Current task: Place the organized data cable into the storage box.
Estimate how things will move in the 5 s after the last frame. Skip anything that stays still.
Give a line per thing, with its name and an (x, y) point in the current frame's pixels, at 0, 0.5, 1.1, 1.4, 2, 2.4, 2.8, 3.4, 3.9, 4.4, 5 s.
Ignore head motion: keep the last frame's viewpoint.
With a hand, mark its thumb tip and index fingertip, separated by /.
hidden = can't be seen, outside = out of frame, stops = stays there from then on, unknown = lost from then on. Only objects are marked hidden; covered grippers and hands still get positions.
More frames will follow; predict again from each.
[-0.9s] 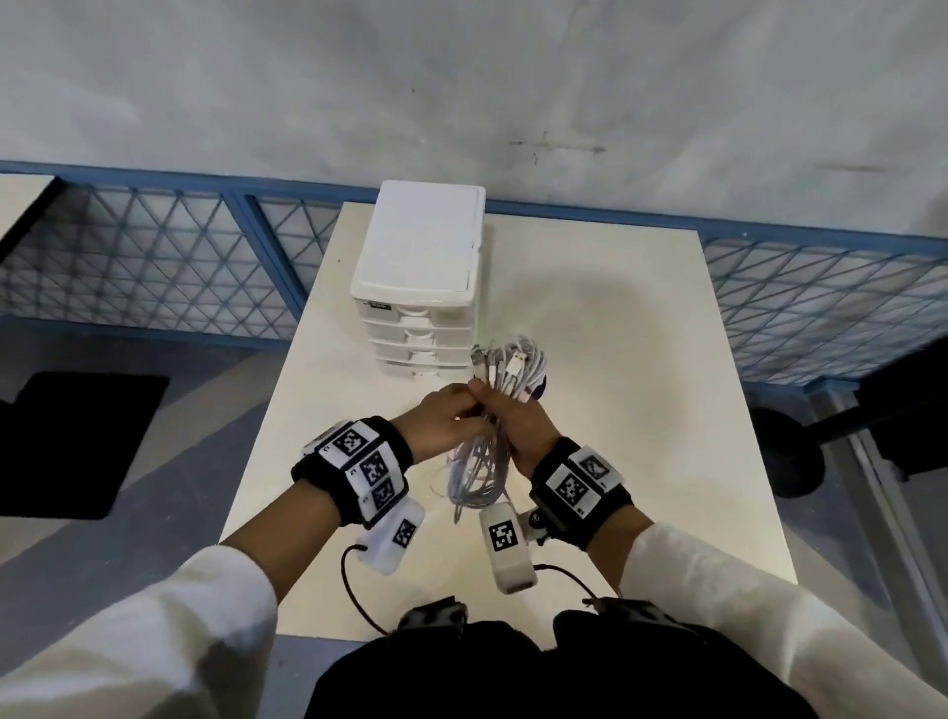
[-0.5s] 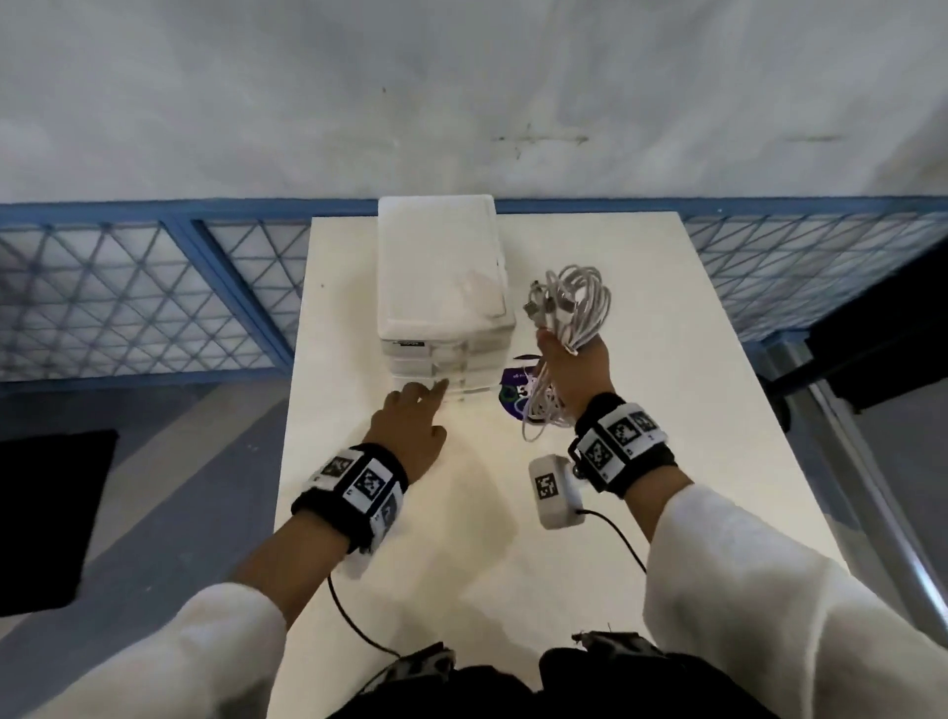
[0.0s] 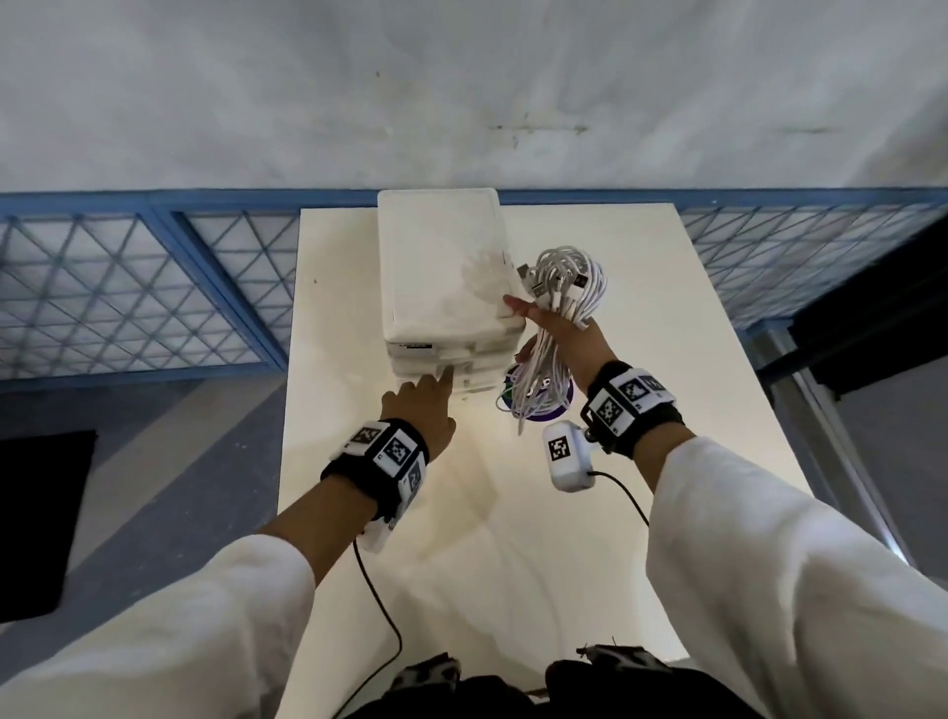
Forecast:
coiled white data cable bundle: (552, 329) (548, 332) (551, 320) (559, 305) (463, 457) (458, 422) (461, 434) (456, 427) (459, 427) (459, 423) (435, 382)
clear plastic drawer: (449, 372) (452, 382) (469, 430) (470, 432) (470, 432) (470, 432) (470, 432) (470, 432) (470, 432) (467, 427) (449, 381)
left hand: (447, 414)/(446, 366) (455, 436)/(461, 397) (470, 553)/(486, 501) (448, 522)/(468, 527) (403, 360)/(418, 293) (397, 337)/(415, 286) stops
right hand: (524, 309)/(517, 295) (517, 318)/(509, 307) (514, 316)/(511, 308) (527, 306)/(517, 301) (461, 474)/(444, 468) (453, 433)/(433, 426) (477, 431)/(452, 427) (502, 431)/(446, 413) (507, 522)/(436, 444) (506, 491)/(442, 447) (481, 402)/(445, 362)

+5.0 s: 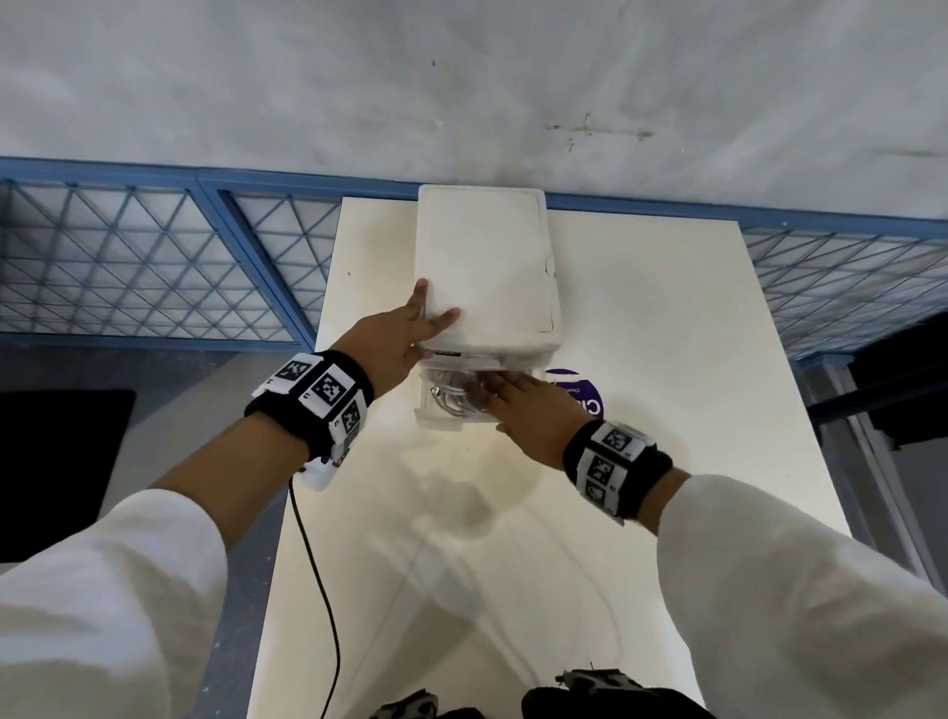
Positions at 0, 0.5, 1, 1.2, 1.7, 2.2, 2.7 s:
right hand: (502, 423)/(470, 377) (527, 426)/(488, 395) (522, 427)/(493, 406) (517, 430)/(490, 407) (503, 418)/(472, 388) (505, 429)/(480, 400) (510, 383)/(567, 351)

